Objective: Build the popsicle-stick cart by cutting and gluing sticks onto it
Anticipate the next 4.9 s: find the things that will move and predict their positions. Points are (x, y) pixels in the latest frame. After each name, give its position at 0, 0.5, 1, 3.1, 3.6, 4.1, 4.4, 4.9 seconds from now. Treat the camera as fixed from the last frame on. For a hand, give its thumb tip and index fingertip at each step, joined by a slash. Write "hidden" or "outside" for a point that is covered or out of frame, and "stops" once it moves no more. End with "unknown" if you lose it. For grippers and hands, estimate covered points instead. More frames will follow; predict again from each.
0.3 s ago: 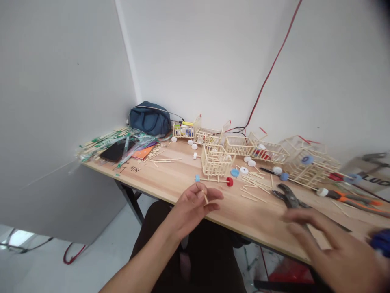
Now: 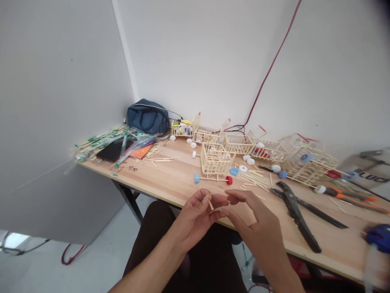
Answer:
blue hot glue gun: (380, 237) (380, 237) (380, 237) (388, 243) (388, 240) outside (367, 212) (294, 176)
short wooden stick: (211, 204) (210, 201) (216, 202) (218, 192) (218, 193) (221, 195) (215, 191) (217, 126)
left hand: (210, 197)/(210, 201) (209, 196)/(208, 194) (216, 197)/(211, 198) (224, 194)/(221, 193) (223, 196)/(220, 195) (225, 197)/(222, 197) (215, 190)/(214, 191) (218, 121)/(215, 120)
right hand: (224, 205)/(227, 194) (226, 200)/(227, 191) (226, 197)/(226, 191) (389, 252)/outside outside outside (349, 213)/(323, 211) (283, 183)/(267, 186)

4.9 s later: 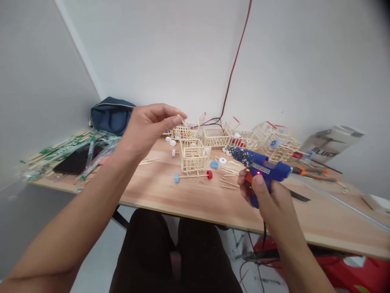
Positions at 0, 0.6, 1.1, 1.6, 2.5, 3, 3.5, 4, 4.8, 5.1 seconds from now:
blue hot glue gun: (261, 167) (252, 158) (252, 155) (252, 157) (253, 159) (252, 159) (251, 159) stops
short wooden stick: (185, 123) (172, 150) (181, 150) (182, 144) (183, 141) stops
left hand: (184, 118)/(181, 117) (178, 162)/(179, 155) (179, 159)/(186, 153) (183, 152)/(188, 151) (183, 142)/(185, 145) stops
right hand: (252, 175)/(240, 179) (249, 160)/(238, 164) (252, 158)/(237, 163) (252, 161)/(238, 166) (252, 162)/(238, 167) (251, 162)/(238, 167) stops

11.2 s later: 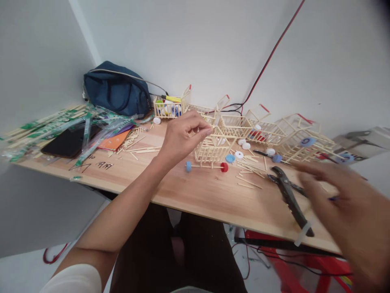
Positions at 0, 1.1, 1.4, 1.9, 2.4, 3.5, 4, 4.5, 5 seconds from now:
short wooden stick: (213, 128) (213, 128) (213, 127) (213, 128) (213, 128) (209, 129) (207, 128) (205, 127) (204, 129)
right hand: (303, 178)/(294, 168) (206, 150)/(203, 152) (206, 150)/(202, 151) (204, 149)/(200, 148) (204, 151)/(200, 151) (205, 150)/(199, 150) (214, 152)/(207, 141) (242, 148)/(236, 140) (240, 150)/(236, 141)

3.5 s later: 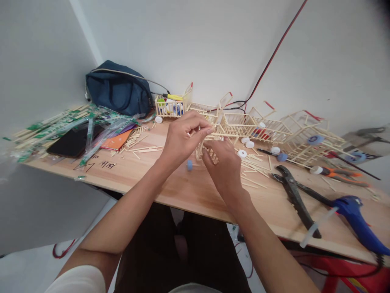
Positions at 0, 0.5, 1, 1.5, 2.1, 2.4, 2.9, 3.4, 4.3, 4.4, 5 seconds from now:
short wooden stick: (211, 128) (209, 127) (207, 126) (206, 127) (202, 126) (199, 130) stops
long wooden stick: hidden hidden hidden hidden hidden hidden hidden hidden (214, 163) (217, 160) (221, 146)
left hand: (218, 129)/(211, 135) (217, 126)/(211, 131) (217, 127)/(210, 132) (216, 129)/(210, 133) (206, 127)/(209, 127) (178, 131)/(181, 124) (165, 162)/(167, 163) (137, 145)/(142, 145) (200, 162)/(202, 165) (206, 159)/(208, 162) (199, 146)/(200, 145)
right hand: (207, 150)/(201, 149) (217, 151)/(209, 140) (246, 147)/(239, 139) (244, 150)/(239, 139) (244, 150)/(241, 139) (248, 150)/(246, 138) (252, 150)/(249, 138) (251, 151)/(246, 139) (229, 162)/(224, 159) (229, 161)/(225, 161) (241, 148)/(237, 148)

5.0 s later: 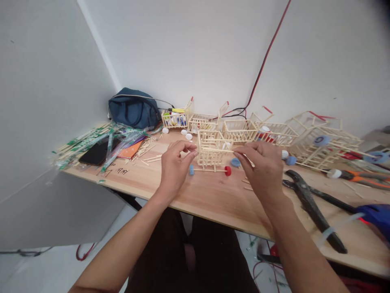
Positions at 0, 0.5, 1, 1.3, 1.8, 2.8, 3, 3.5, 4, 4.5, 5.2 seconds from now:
long wooden stick: (216, 151) (215, 152) (216, 152) (216, 151) (213, 160) (213, 157) (212, 157) (210, 149) stops
left hand: (196, 152)/(197, 150) (198, 152)/(198, 149) (198, 152)/(199, 151) (198, 153)/(199, 153) (201, 162)/(202, 160) (202, 157)/(207, 156) (203, 156)/(206, 156) (192, 151)/(196, 147) (196, 154)/(200, 148) (200, 154)/(201, 148) (200, 151)/(200, 149)
right hand: (235, 152)/(233, 152) (232, 153)/(231, 153) (231, 153)/(231, 154) (231, 152)/(231, 154) (229, 160)/(229, 162) (225, 160)/(222, 157) (220, 156)/(219, 158) (224, 150)/(222, 151) (221, 150)/(220, 152) stops

